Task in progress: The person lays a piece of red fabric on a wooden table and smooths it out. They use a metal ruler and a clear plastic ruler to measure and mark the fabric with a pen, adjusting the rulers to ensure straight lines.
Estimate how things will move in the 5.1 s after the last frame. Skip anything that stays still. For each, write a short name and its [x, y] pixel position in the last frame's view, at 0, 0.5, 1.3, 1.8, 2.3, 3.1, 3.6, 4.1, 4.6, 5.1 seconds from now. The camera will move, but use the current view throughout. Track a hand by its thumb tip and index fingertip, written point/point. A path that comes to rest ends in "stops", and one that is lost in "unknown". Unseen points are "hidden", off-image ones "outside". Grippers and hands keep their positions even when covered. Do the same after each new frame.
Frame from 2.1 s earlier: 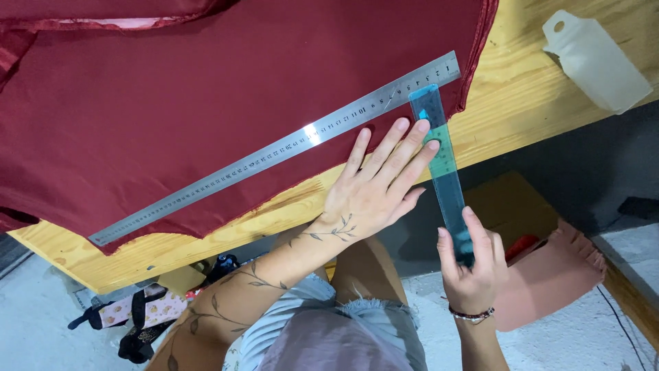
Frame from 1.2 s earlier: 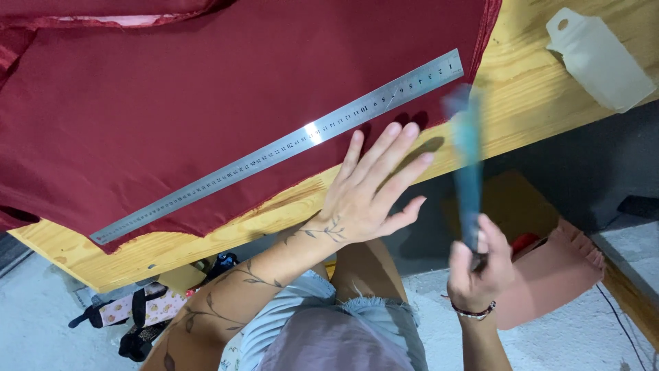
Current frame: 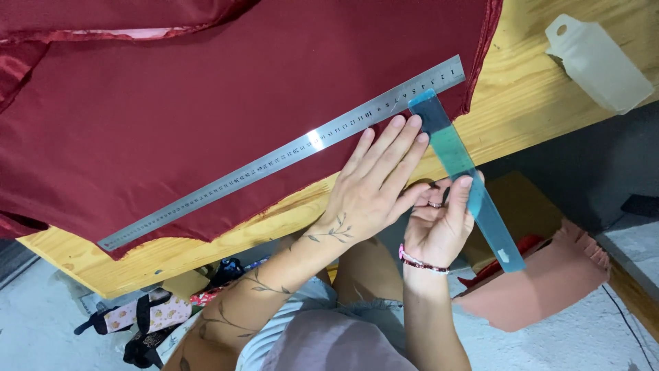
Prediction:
clear blue plastic ruler: [466, 180] [461, 178] [455, 175] [448, 168] [443, 160] [445, 165] [446, 168] [453, 172] stops
right hand: [467, 178]/[460, 177] [457, 182]/[449, 181] [446, 181]/[435, 194] [470, 115]/[460, 106] [466, 96]/[452, 85] [467, 93]/[450, 86] [469, 90]/[448, 84] [474, 107]/[473, 88] [464, 109]/[466, 93] [462, 104]/[468, 91]

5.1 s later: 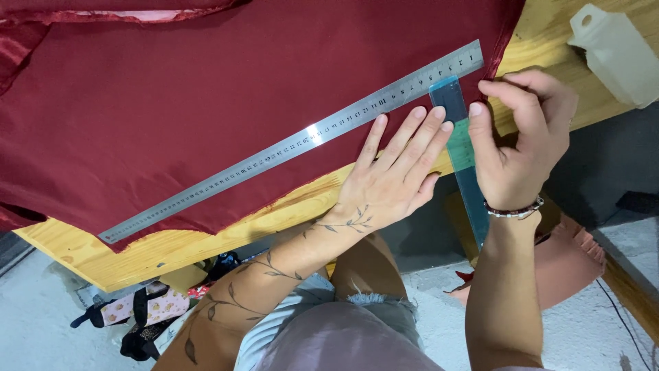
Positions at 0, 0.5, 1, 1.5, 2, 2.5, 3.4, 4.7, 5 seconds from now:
clear blue plastic ruler: [464, 167] [464, 166] [465, 167] [460, 161] [239, 259] [225, 244] [234, 237] [238, 234] [238, 233]
left hand: [433, 166]/[449, 124] [433, 167]/[451, 124] [434, 167]/[451, 123] [428, 172]/[442, 137] [205, 292]/[215, 283] [194, 276]/[197, 265] [218, 260]/[208, 243] [202, 258]/[203, 242] [201, 259]/[202, 242]
right hand: [478, 96]/[484, 83] [478, 95]/[485, 83] [485, 96]/[490, 86] [448, 201]/[477, 180] [248, 292]/[250, 279] [236, 271]/[228, 261] [240, 269]/[235, 255] stops

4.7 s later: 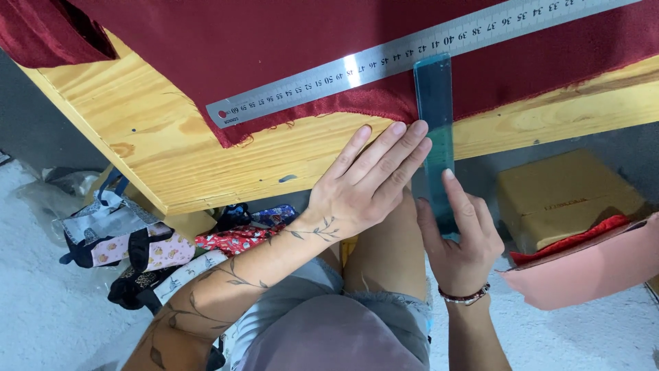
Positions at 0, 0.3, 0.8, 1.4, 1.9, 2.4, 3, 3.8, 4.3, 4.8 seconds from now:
clear blue plastic ruler: [440, 144] [439, 143] [438, 145] outside hidden hidden hidden hidden hidden hidden
long metal ruler: [474, 31] [474, 31] [474, 31] [474, 31] [474, 31] [474, 31] [474, 31] [474, 31] outside [606, 36]
left hand: [397, 171]/[432, 139] [396, 171]/[433, 138] [395, 170]/[432, 139] [349, 269]/[304, 191] outside/[126, 327] outside outside [550, 125]/[543, 91] [509, 74]/[513, 18] outside
right hand: [421, 202]/[447, 173] [421, 201]/[447, 172] [425, 200]/[447, 172] [369, 279]/[384, 250] outside outside outside unknown

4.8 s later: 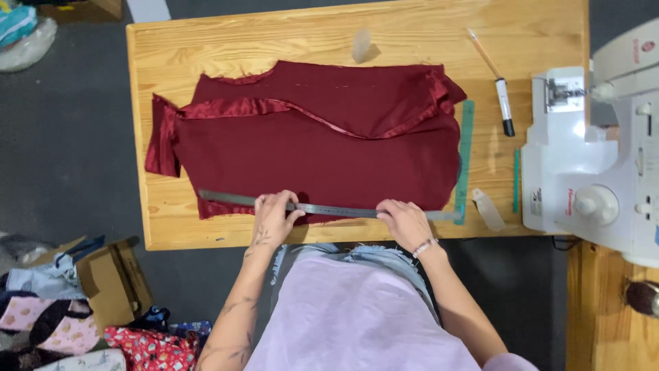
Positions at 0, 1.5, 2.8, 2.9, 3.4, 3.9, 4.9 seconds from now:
long metal ruler: [332, 210] [460, 102] [456, 136] stops
red satin fabric: [314, 144] [309, 155] [277, 168] [265, 163] [259, 135] [250, 141] [271, 148]
left hand: [303, 213]/[295, 200] [271, 252]/[270, 246] [123, 228]/[128, 220] [75, 207]/[67, 192] [217, 202]/[207, 208] [152, 190]/[157, 208] [255, 193]/[251, 181]
right hand: [380, 214]/[380, 212] [447, 185]/[458, 171] [404, 120]/[404, 124] [393, 99]/[398, 110] [299, 42]/[304, 40] [325, 28]/[322, 28] [358, 149]/[356, 142]

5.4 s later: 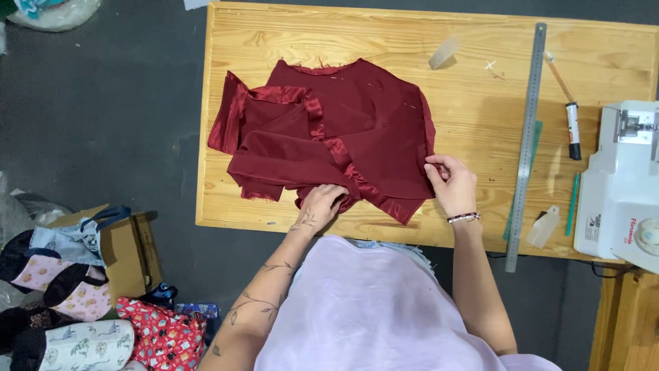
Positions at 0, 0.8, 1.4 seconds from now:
red satin fabric: [329, 142] [342, 143] [350, 150]
left hand: [341, 201]/[348, 193] [388, 206]/[399, 198] [433, 212]/[431, 209]
right hand: [429, 167]/[428, 159] [454, 179]/[453, 174] [436, 216]/[439, 200]

